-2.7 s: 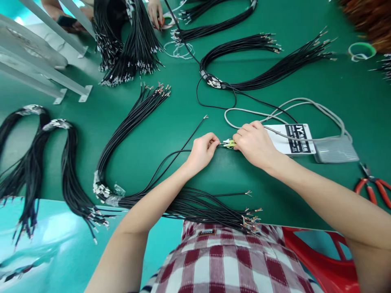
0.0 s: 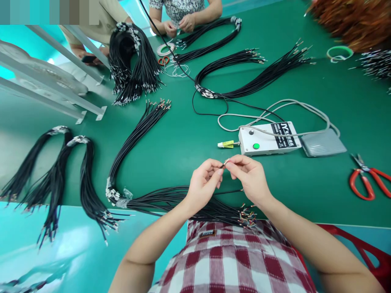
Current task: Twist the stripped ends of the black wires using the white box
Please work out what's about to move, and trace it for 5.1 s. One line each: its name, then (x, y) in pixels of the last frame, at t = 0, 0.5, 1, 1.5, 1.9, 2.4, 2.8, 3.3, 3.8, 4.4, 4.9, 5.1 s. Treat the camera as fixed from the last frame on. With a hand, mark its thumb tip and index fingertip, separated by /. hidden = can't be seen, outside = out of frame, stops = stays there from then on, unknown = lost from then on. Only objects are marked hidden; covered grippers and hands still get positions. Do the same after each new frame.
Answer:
left hand: (226, 168)/(223, 170) (227, 171)/(223, 173) (226, 165)/(223, 168) (223, 163)/(222, 161) (227, 163)/(224, 163) (221, 164)/(225, 165) (220, 156)/(217, 161) (212, 149)/(211, 153) (213, 144)/(213, 147) (215, 143)/(215, 146) (215, 144)/(215, 147) (211, 144)/(211, 147)
right hand: (225, 163)/(226, 164) (222, 164)/(223, 166) (223, 170)/(226, 171) (223, 167)/(225, 169) (223, 167)/(226, 171) (227, 164)/(226, 167) (224, 161)/(227, 155) (227, 146)/(229, 147) (232, 140)/(229, 145) (230, 142)/(229, 143) (260, 160)/(257, 159) (260, 157)/(257, 156)

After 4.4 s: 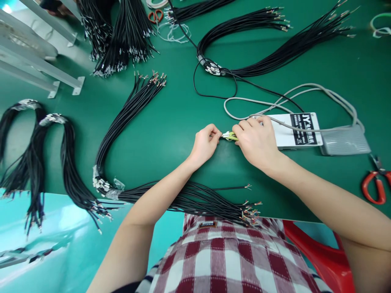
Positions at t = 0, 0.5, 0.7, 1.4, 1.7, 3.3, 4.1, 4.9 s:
taped bundle of black wires with white labels: (105, 189) (104, 190) (103, 192) (76, 208) (98, 199) outside (96, 158) (107, 154)
left hand: (220, 133)/(220, 137) (220, 134)/(220, 138) (215, 134)/(215, 138) (233, 167)/(231, 153) (178, 220)/(174, 174) unknown
right hand: (238, 133)/(236, 134) (272, 157)/(269, 156) (272, 153)/(269, 152) (266, 169)/(266, 168) (267, 168)/(268, 164) (218, 164)/(206, 142) (228, 207)/(217, 210) unknown

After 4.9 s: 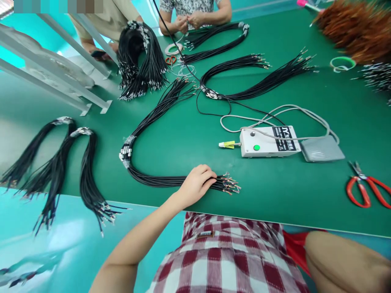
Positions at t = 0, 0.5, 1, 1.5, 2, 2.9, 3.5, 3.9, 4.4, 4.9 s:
taped bundle of black wires with white labels: (126, 154) (123, 148) (128, 146) stops
left hand: (216, 178)/(218, 178) (204, 158)/(207, 162) (221, 168)/(223, 168) (222, 163)/(221, 166) (225, 158)/(223, 157) (218, 154)/(216, 159) (217, 142)/(212, 145) (219, 142)/(214, 145) (218, 142)/(215, 144) (206, 139)/(203, 141)

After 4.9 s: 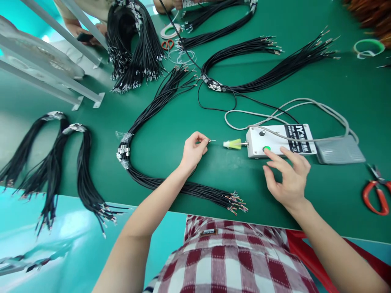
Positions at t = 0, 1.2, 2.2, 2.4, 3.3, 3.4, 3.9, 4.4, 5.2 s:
taped bundle of black wires with white labels: (124, 151) (126, 150) (127, 150) (126, 149) (126, 152) (124, 153) (124, 154) (127, 154) (109, 156)
left hand: (210, 139)/(206, 142) (221, 145)/(216, 148) (223, 143)/(219, 145) (224, 143)/(220, 145) (184, 138)/(181, 136) (206, 183)/(209, 182) (194, 155)/(196, 157) (220, 168)/(222, 170) (221, 173)/(215, 174)
right hand: (266, 165)/(267, 165) (235, 144)/(238, 146) (249, 150)/(247, 143) (273, 160)/(271, 158) (255, 181)/(251, 178) (253, 183)/(247, 180) (244, 199)/(241, 176) (234, 202)/(228, 196) (225, 165)/(221, 166)

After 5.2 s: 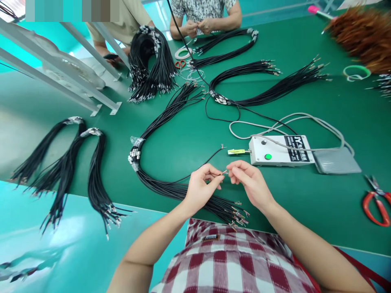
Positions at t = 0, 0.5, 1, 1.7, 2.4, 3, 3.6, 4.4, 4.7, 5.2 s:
taped bundle of black wires with white labels: (135, 155) (130, 154) (131, 155) (135, 154) (142, 153) (143, 153) (141, 152) (136, 156) (136, 155) (143, 154)
left hand: (226, 176)/(220, 177) (221, 170)/(215, 171) (221, 165)/(219, 168) (223, 158)/(220, 161) (225, 150)/(224, 153) (225, 150)/(224, 153) (222, 150)/(219, 152) (179, 131)/(180, 132) (185, 131)/(179, 129) (227, 191)/(227, 193)
right hand: (230, 168)/(226, 170) (219, 169)/(220, 170) (224, 166)/(226, 170) (239, 154)/(237, 156) (243, 150)/(240, 153) (245, 154)/(243, 148) (272, 169)/(267, 166) (238, 209)/(231, 208) (244, 202)/(238, 199) (251, 190)/(246, 189)

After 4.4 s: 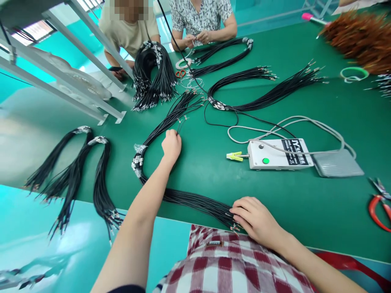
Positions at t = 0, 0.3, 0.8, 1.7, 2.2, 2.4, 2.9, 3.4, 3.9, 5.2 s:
left hand: (179, 137)/(180, 138) (185, 137)/(179, 135) (225, 196)/(226, 198) (223, 179)/(219, 182) (220, 177)/(216, 182) (216, 174)/(214, 179) (218, 176)/(216, 181) (219, 173)/(219, 175) (216, 173)/(215, 178) (221, 170)/(219, 173)
right hand: (237, 214)/(231, 213) (243, 207)/(236, 203) (250, 194)/(245, 194) (223, 182)/(224, 187) (216, 173)/(218, 178) (223, 175)/(224, 179) (216, 174)/(215, 176) (219, 176)/(219, 182) (220, 174)/(220, 180) (228, 173)/(227, 176)

